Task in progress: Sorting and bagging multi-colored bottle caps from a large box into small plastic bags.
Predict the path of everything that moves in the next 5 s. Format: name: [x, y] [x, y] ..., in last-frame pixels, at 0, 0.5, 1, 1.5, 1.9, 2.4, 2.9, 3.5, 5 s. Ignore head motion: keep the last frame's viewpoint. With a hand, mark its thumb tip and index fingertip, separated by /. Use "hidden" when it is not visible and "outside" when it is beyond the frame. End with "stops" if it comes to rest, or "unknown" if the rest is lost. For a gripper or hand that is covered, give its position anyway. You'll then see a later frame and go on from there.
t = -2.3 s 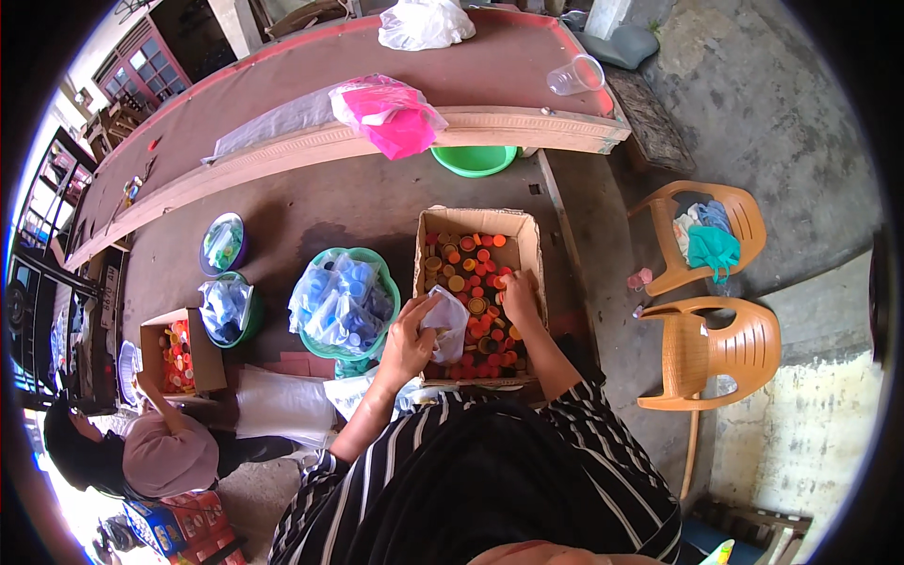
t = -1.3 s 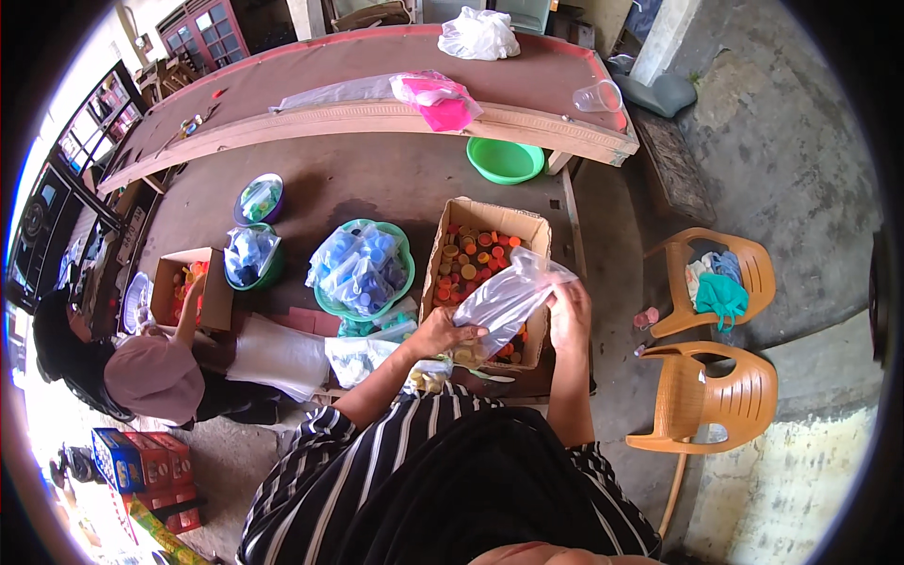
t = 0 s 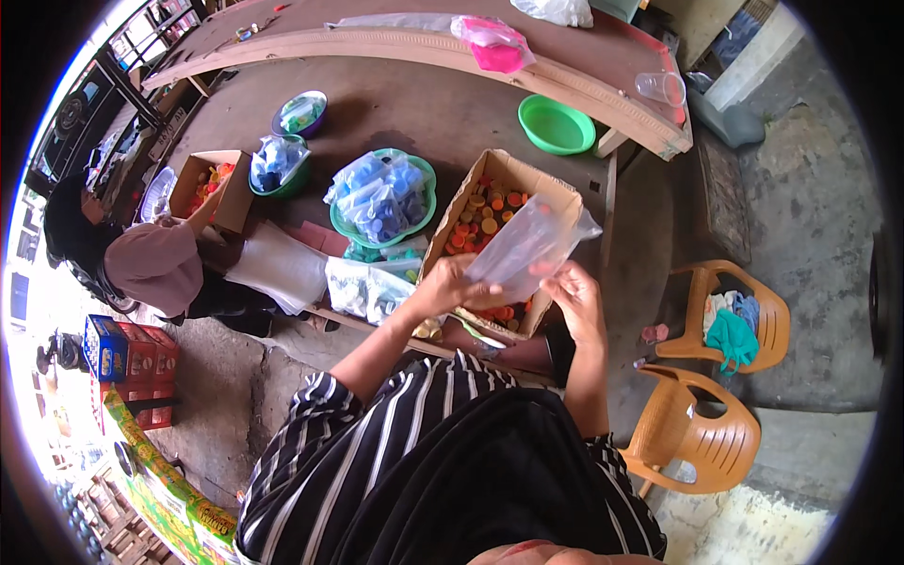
clear plastic bag with gold caps: [525, 251] [476, 320] [467, 323] [472, 315] [466, 313] [471, 313] [484, 315] [317, 227] hidden
left hand: [495, 286]/[490, 272] [451, 319]/[449, 310] [447, 340]/[453, 322] [455, 307]/[454, 304] [454, 304]/[449, 288] [460, 308]/[468, 297] [469, 313]/[482, 295] [314, 235]/[313, 221] [337, 246]/[346, 234]
right hand: [542, 282]/[547, 254] [495, 335]/[500, 333] [475, 351]/[487, 344] [493, 321]/[504, 324] [473, 326]/[491, 318] [479, 321]/[488, 320] [501, 300]/[502, 303] [473, 322]/[481, 316] [482, 322]/[485, 319]

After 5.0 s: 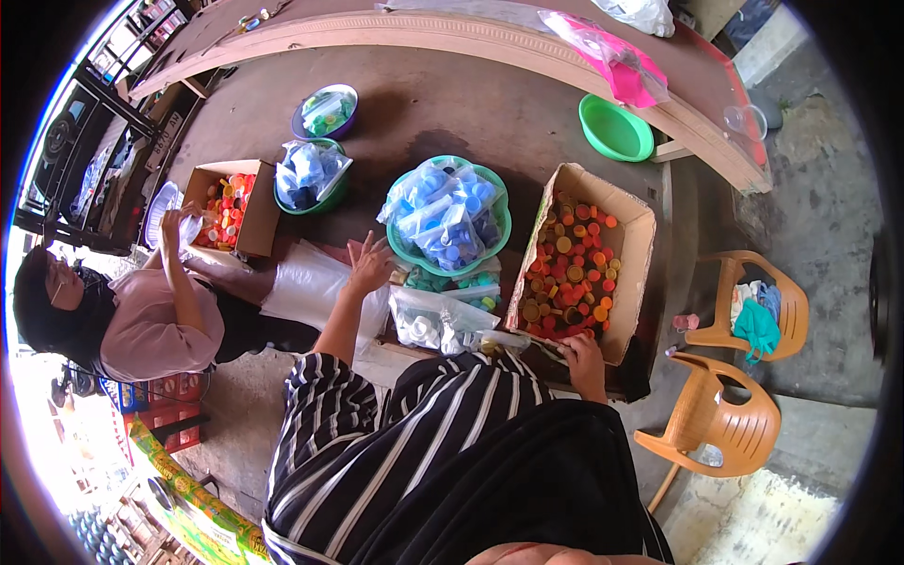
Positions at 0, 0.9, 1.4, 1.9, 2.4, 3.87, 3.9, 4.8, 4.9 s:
clear plastic bag: hidden [329, 285] [384, 225] [563, 293] [607, 286] [581, 231] [587, 225] [606, 246] [608, 245]
left hand: [391, 262]/[399, 248] [335, 284]/[333, 283] [390, 224]/[398, 218] [533, 254]/[553, 260] [489, 269]/[510, 256] [551, 227]/[570, 209] [558, 220]/[576, 201] [589, 249]/[610, 225] [584, 244]/[607, 220]
right hand: [563, 346]/[565, 341] [560, 345]/[562, 340] [559, 332]/[570, 309] [618, 319]/[600, 302] [654, 320]/[657, 323] [605, 266]/[608, 260] [606, 265]/[609, 260] [626, 236]/[630, 230] [630, 229]/[633, 220]

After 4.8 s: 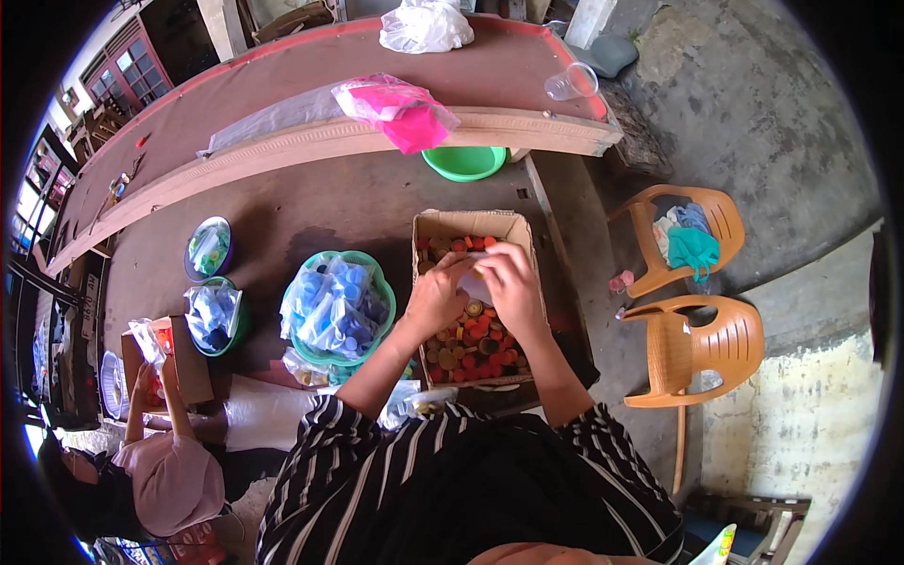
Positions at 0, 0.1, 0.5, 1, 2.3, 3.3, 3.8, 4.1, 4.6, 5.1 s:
clear plastic bag: [473, 280] [474, 278] [434, 299] [444, 301] [455, 316] [447, 320] [453, 323] stops
left hand: [461, 288]/[471, 257] [454, 287]/[465, 255] [402, 311]/[416, 278] [414, 311]/[426, 282] [434, 326]/[444, 296] [428, 325]/[441, 302] stops
right hand: [486, 263]/[487, 255] [487, 254]/[486, 245] [495, 273]/[493, 268] [484, 263]/[486, 260] [468, 296]/[466, 286] [449, 255]/[444, 251] [477, 277]/[476, 262] [477, 266]/[471, 257] [466, 265]/[466, 258] [464, 285]/[461, 273]

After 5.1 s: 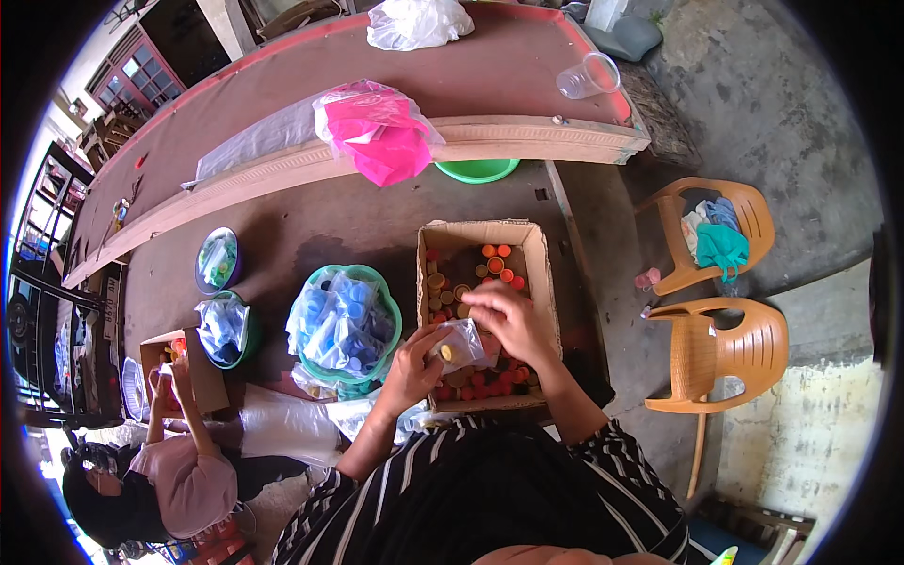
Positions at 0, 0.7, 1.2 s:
clear plastic bag: [460, 346] [456, 363] [458, 367]
left hand: [434, 357]/[447, 328] [435, 373]/[448, 343] [440, 374]/[450, 346]

